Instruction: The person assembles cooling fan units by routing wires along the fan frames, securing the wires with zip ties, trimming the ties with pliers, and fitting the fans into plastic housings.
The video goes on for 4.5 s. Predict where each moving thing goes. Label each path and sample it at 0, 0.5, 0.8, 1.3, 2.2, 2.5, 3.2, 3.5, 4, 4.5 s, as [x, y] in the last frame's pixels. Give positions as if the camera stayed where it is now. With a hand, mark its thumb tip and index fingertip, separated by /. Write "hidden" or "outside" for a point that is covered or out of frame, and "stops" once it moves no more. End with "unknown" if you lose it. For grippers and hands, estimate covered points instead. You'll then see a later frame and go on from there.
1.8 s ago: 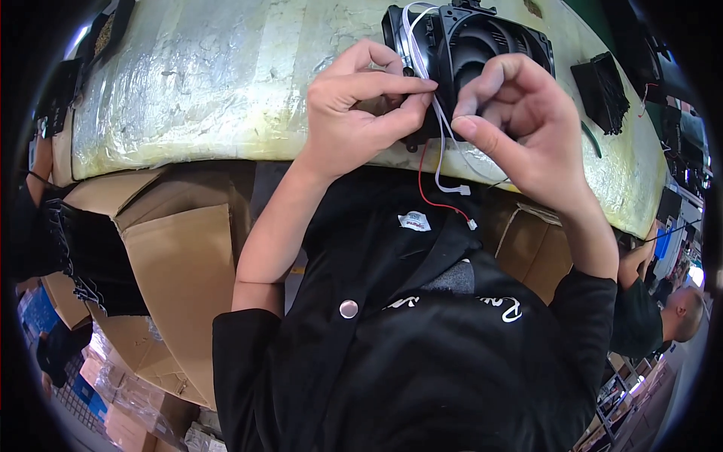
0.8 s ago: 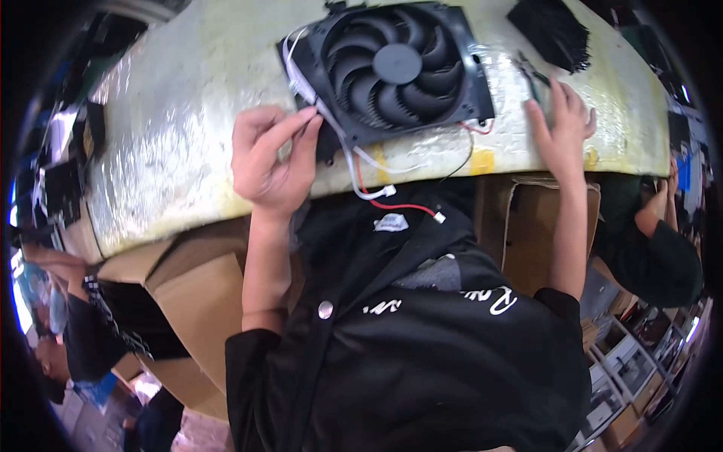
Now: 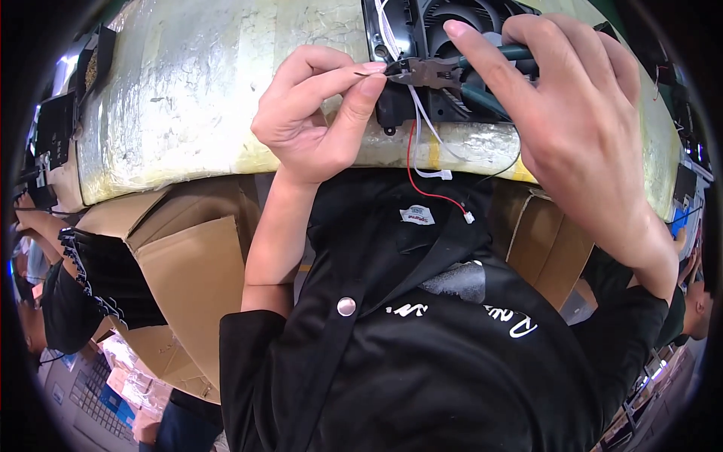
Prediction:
black cooling fan unit: [458, 47] [458, 47] [458, 47] [486, 64] [633, 156] [635, 199] [610, 237] [575, 174] [543, 123] [553, 135]
green-handled cutting pliers: [458, 75] [441, 92] [595, 117] [562, 127] stops
black plastic housing: hidden hidden hidden hidden hidden hidden [484, 57] [459, 16] outside outside
black zip tie: [378, 73] [330, 35] hidden hidden hidden hidden hidden hidden hidden hidden
left hand: [377, 78]/[371, 64] [309, 41]/[321, 39] [300, 180]/[300, 179] [297, 191]/[301, 176] unknown
right hand: [546, 85]/[459, 24] [522, 97]/[461, 52] [583, 123]/[596, 107] [473, 115]/[455, 57] [652, 218]/[635, 155] [641, 241]/[631, 178] [612, 246]/[594, 204] [631, 215]/[604, 166] [604, 171]/[569, 123] [594, 177]/[567, 132]

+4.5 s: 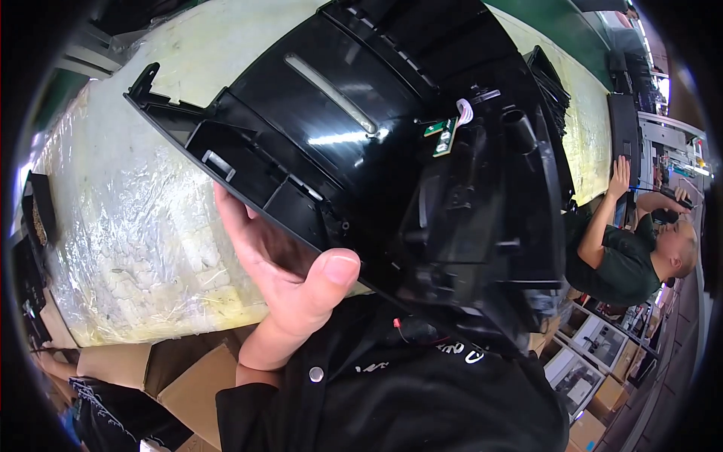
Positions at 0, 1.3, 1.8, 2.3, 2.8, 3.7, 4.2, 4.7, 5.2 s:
black cooling fan unit: [486, 215] [389, 159] [545, 34] outside outside outside hidden hidden hidden
black cooling fan unit: hidden hidden hidden hidden outside hidden outside [480, 400] [489, 352]
black plastic housing: [345, 130] [333, 110] outside outside outside outside hidden hidden hidden
left hand: [352, 257]/[230, 151] [334, 246]/[301, 183] outside outside outside unknown
right hand: [530, 239]/[500, 202] [574, 215]/[549, 181] [599, 58]/[567, 5] outside outside outside [581, 358]/[652, 303] [546, 355]/[578, 231] [551, 305]/[567, 202]

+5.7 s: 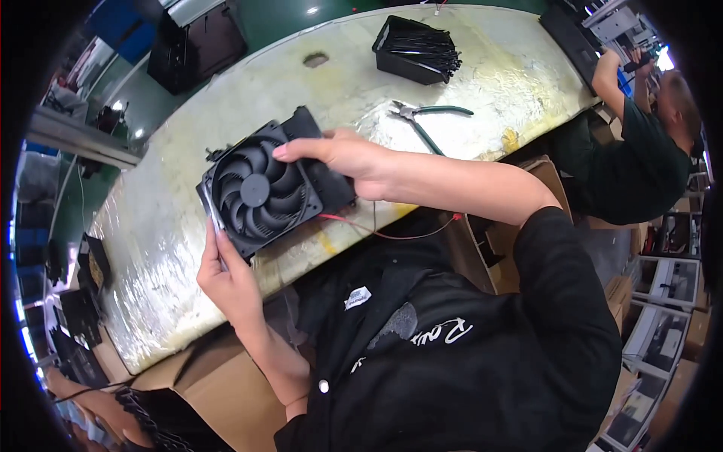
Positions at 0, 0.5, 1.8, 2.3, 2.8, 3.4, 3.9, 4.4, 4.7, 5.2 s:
black zip tie: hidden hidden [404, 20] [227, 219] [221, 222] hidden hidden [210, 185] [213, 202] [220, 213]
left hand: [223, 235]/[214, 219] [228, 234]/[218, 216] [228, 236]/[214, 217] [231, 225]/[231, 213] [209, 230]/[220, 225] [220, 230]/[225, 216] [224, 229]/[227, 216] [223, 231]/[227, 217] [231, 236]/[242, 224] [235, 239]/[216, 215]
right hand: [282, 153]/[286, 160] [413, 51]/[414, 48] [412, 27]/[406, 20] [244, 214]/[244, 209] [239, 210]/[225, 211] [195, 147]/[194, 143] [191, 166]/[190, 162] [201, 178]/[197, 171] [214, 199]/[212, 197] [220, 194]/[224, 199]

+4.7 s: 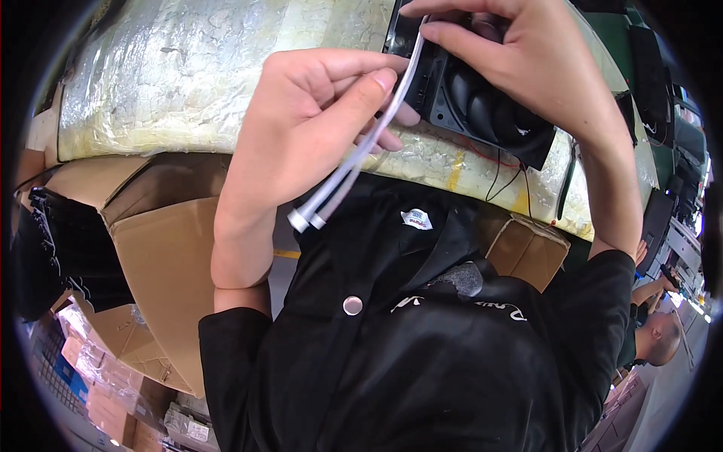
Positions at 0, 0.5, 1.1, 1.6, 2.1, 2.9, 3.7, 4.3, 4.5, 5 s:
black cooling fan unit: [486, 90] [486, 90] [486, 90] [486, 90] [486, 90] [486, 90] [486, 90] [467, 80] [480, 86] [485, 89]
green-handled cutting pliers: [567, 181] [567, 181] [567, 181] [567, 181] [567, 181] [567, 181] [567, 181] [575, 167] [576, 165] [578, 162]
black zip tie: [425, 20] [407, 37] [421, 43] [418, 37] [416, 38] [415, 34] [434, 94] [417, 96] [419, 98] [390, 88]
left hand: [393, 76]/[408, 73] [378, 78]/[382, 28] [411, 58]/[411, 51] [422, 56]/[406, 36] [420, 56]/[406, 34] [414, 59]/[404, 24] [416, 105]/[430, 87] [403, 105]/[415, 92] [400, 105]/[421, 92] [388, 91]/[387, 81]
right hand: [439, 22]/[427, 13] [463, 31]/[439, 34] [443, 36]/[423, 8] [450, 37]/[426, 7] [447, 33]/[425, 2] [445, 32]/outside [449, 99]/[459, 38] [450, 147]/[448, 89] [520, 126]/[539, 96] [568, 173]/[585, 161]

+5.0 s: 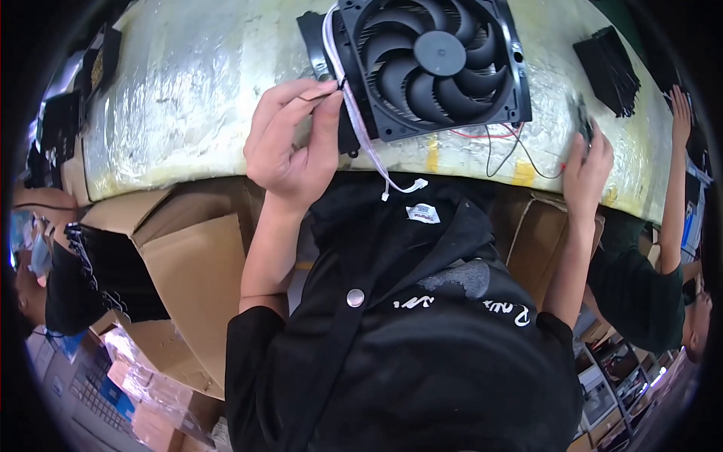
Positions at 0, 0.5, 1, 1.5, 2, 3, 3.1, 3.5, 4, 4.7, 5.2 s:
black cooling fan unit: [429, 59] [429, 59] [429, 59] [429, 59] [416, 59] [637, 183] [649, 190] [623, 239] [547, 173] [515, 127] [517, 106]
green-handled cutting pliers: [584, 122] [436, 72] [405, 90] [585, 90] [540, 88] stops
black plastic housing: hidden hidden hidden hidden hidden hidden hidden [545, 11] [426, 20] [395, 0] [405, 5]
left hand: [336, 92]/[326, 84] [330, 98]/[318, 97] [334, 102]/[321, 100] [317, 169]/[314, 164] [306, 187]/[302, 174] unknown
right hand: [577, 137]/[592, 119] [523, 95]/[416, 37] [452, 109]/[361, 63] [571, 92]/[579, 67] [427, 101]/[397, 51] [626, 180]/[605, 135] [630, 201]/[607, 151] [601, 259]/[578, 215] [604, 228]/[583, 150] [575, 158]/[539, 100] [560, 150]/[535, 126]

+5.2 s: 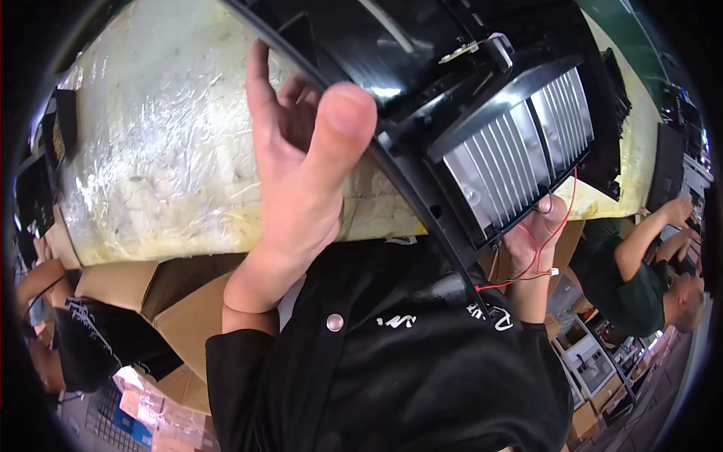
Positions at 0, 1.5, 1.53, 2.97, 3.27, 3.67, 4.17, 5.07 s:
black cooling fan unit: hidden hidden hidden hidden [585, 218] [553, 228] [514, 206] [381, 133]
black plastic housing: [395, 62] outside outside hidden hidden hidden hidden hidden

